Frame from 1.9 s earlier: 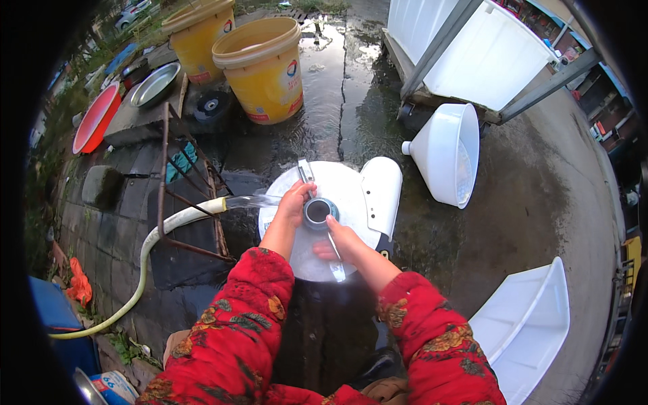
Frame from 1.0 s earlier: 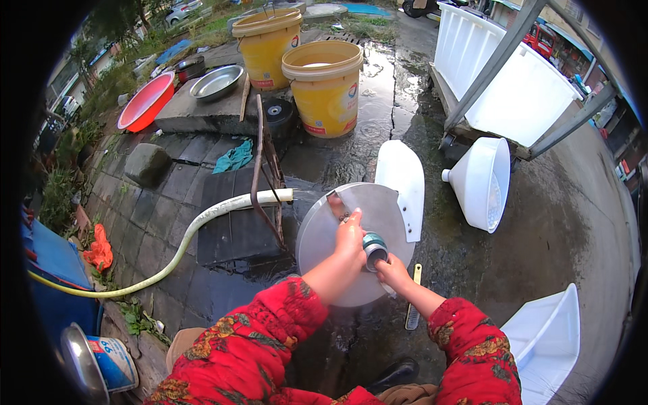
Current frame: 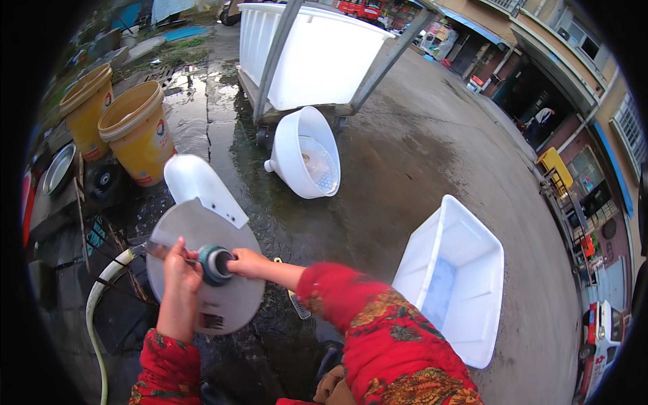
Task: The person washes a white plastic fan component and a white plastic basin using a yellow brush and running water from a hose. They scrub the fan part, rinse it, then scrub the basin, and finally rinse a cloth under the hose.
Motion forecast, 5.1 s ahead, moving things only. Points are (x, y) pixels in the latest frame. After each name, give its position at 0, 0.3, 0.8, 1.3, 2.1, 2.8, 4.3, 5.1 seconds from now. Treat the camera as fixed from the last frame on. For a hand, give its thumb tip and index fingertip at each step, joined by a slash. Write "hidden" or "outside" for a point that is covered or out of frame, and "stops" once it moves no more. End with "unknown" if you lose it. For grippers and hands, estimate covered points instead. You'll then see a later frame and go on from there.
round metal fan disc with white blade: (207, 263) (183, 240) (260, 228) (483, 273) (443, 299) (433, 306) stops
large white plastic funnel: (305, 153) (305, 153) (305, 153) (305, 153) (305, 153) (303, 154) (238, 193) (211, 210)
tan filter cloth: (310, 160) (310, 160) (310, 160) (310, 160) (310, 160) (310, 160) (310, 160) (352, 237)
left hand: (177, 236)/(183, 249) (156, 213)/(158, 228) (229, 196)/(236, 200) (309, 211)/(323, 208) (306, 247)/(310, 248) (274, 232)/(278, 232) (213, 248)/(204, 239) (190, 265)/(194, 264)
right hand: (228, 267)/(233, 267) (200, 251)/(209, 250) (292, 236)/(298, 240) (513, 283)/(514, 294) (455, 312)/(458, 317) (306, 180)/(313, 175) (219, 187)/(220, 180) (355, 207)/(354, 208)

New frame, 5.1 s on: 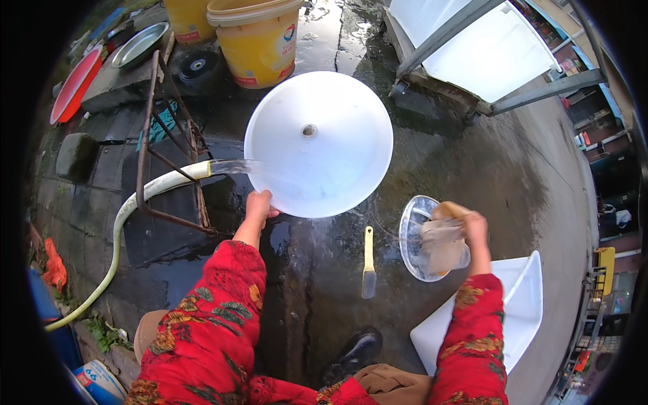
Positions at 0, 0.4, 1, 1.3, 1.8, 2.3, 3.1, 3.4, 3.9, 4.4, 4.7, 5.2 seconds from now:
large white plastic funnel: (319, 144) (314, 145) (317, 131) (335, 142) (319, 145) (316, 145) (325, 140) (342, 146) (332, 147) (339, 153) stops
tan filter cloth: (443, 239) (509, 214) (386, 126) (314, 166) (314, 166) (314, 166) (329, 164) (355, 180) (335, 186) (322, 185) (343, 185) (326, 182)
left hand: (268, 192)/(273, 192) (270, 193)/(274, 194) (283, 194)/(283, 189) (285, 192)/(287, 190) (276, 194)/(277, 192) (272, 193)/(275, 191) (276, 189)/(279, 180) (293, 182)/(297, 183) (283, 186)/(276, 180) (283, 192)/(282, 191) (292, 193)/(284, 183) (285, 187)/(280, 179)
right hand: (465, 215)/(462, 215) (584, 191)/(571, 176) (488, 28)/(472, 32) (378, 144)/(389, 128) (322, 221)/(323, 228) (465, 217)/(468, 232) (314, 197)/(315, 174) (325, 206)/(339, 199) (321, 222)/(314, 208) (322, 221)/(314, 209) (333, 225)/(327, 209) (313, 220)/(315, 207)

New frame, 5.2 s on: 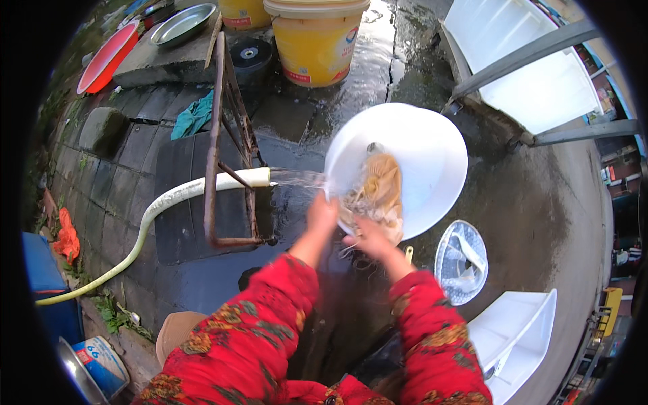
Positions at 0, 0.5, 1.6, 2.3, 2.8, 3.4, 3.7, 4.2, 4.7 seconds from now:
large white plastic funnel: (397, 170) (387, 171) (396, 177) (396, 177) (400, 178) (402, 169) (411, 177) (414, 180) (370, 186)
tan filter cloth: (376, 197) (380, 193) (381, 205) (373, 205) (451, 269) (442, 300) stops
left hand: (334, 197)/(327, 187) (326, 198)/(324, 190) (342, 219)/(336, 211) (338, 218)/(330, 203) (330, 198)/(326, 179) (353, 227)/(372, 233) (368, 245)/(379, 251) (330, 192)/(334, 194) (387, 202)/(375, 173)
right hand: (357, 234)/(360, 220) (376, 218)/(374, 208) (380, 232)/(383, 222) (366, 225)/(373, 217) (471, 285)/(474, 277) (462, 194)/(443, 199) (480, 182)/(462, 199) (449, 176)/(469, 159) (416, 189)/(401, 171)

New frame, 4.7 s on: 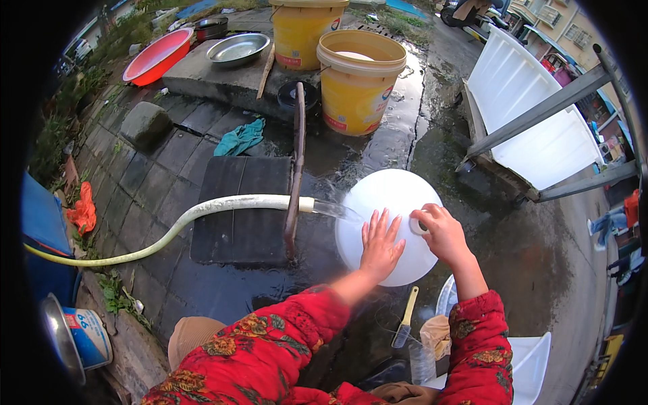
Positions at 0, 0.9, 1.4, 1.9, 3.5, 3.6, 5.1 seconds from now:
large white plastic funnel: (390, 227) (373, 237) (353, 212) hidden (394, 196) (400, 194) (533, 387)
left hand: (402, 241)/(395, 216) (387, 228)/(383, 209) (367, 228)/(362, 216) (370, 226)/(361, 211) (354, 261)/(354, 254) (357, 259)/(358, 252) (451, 253)/(458, 250)
right hand: (428, 232)/(416, 216) (413, 239)/(411, 225) (402, 233)/(406, 215) unknown

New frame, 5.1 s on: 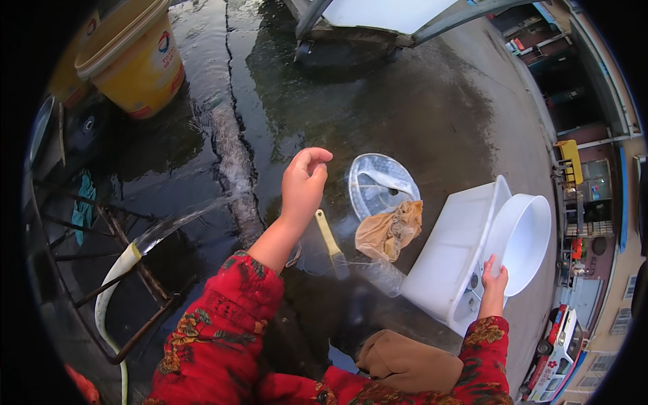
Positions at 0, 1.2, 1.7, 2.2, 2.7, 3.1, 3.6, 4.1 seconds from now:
tan filter cloth: (389, 232) (274, 165) (225, 200) (202, 199) (195, 204) (196, 207) (204, 205) (210, 215)
left hand: (322, 166)/(329, 159) (287, 172)/(279, 159) (186, 193)/(189, 189) (205, 216)/(212, 213) (164, 210)/(179, 188) (186, 202)/(188, 183) (181, 195)/(193, 183) (189, 193)/(204, 183)
right hand: (505, 264)/(496, 258) (315, 100)/(290, 110) (244, 153)/(241, 147) (197, 149)/(181, 157) (207, 188)/(196, 176) (205, 186)/(201, 188) (206, 174)/(207, 172) (206, 210)/(203, 205)

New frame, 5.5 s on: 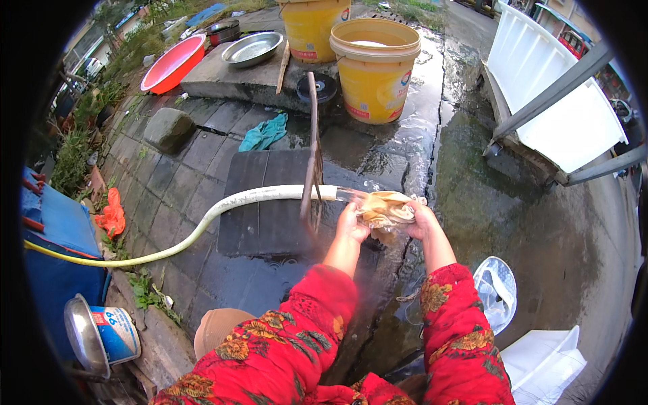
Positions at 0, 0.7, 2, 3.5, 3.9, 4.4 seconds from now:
tan filter cloth: (385, 212) (386, 219) (397, 239) (371, 216) (392, 229) (404, 214)
left hand: (354, 195)/(367, 194) (373, 198)/(387, 198) (383, 219)/(390, 222) (370, 195)/(380, 196) (383, 206)/(389, 208) (396, 222)/(396, 217)
right hand: (406, 201)/(394, 200) (393, 215)/(392, 209) (403, 217)/(404, 215) (376, 219)/(381, 208) (392, 209)/(394, 210) (422, 184)/(416, 185)

